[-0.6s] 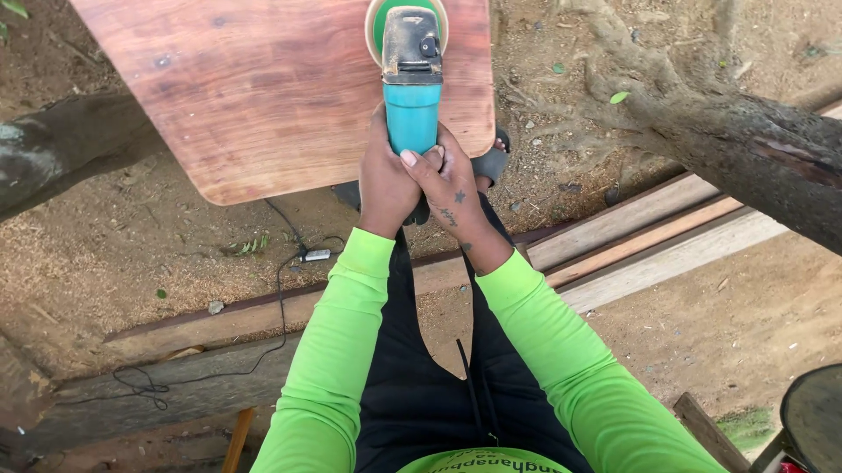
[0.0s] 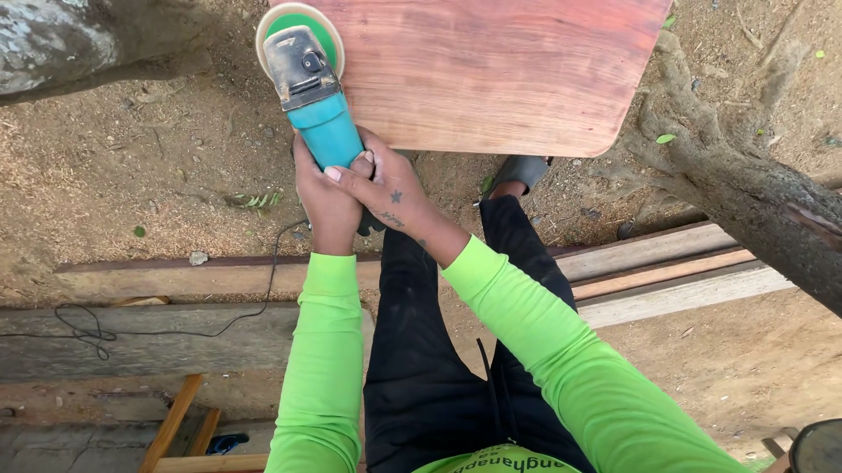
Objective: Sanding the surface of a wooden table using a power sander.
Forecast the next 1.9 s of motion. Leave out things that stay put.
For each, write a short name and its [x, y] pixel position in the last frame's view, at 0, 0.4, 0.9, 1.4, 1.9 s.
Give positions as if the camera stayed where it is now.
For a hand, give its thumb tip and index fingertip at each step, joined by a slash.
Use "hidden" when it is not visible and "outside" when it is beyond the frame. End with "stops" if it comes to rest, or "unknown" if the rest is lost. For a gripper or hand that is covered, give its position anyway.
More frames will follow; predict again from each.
teal power sander with green disc: [313, 95] [424, 84] [362, 96] [336, 123] [280, 141]
left hand: [371, 152]/[322, 120] [446, 153]/[396, 103] [398, 164]/[351, 121] [370, 187]/[321, 143] [332, 197]/[284, 161]
right hand: [333, 172]/[341, 125] [413, 164]/[420, 125] [364, 174]/[376, 134] [335, 200]/[345, 161] [297, 214]/[308, 168]

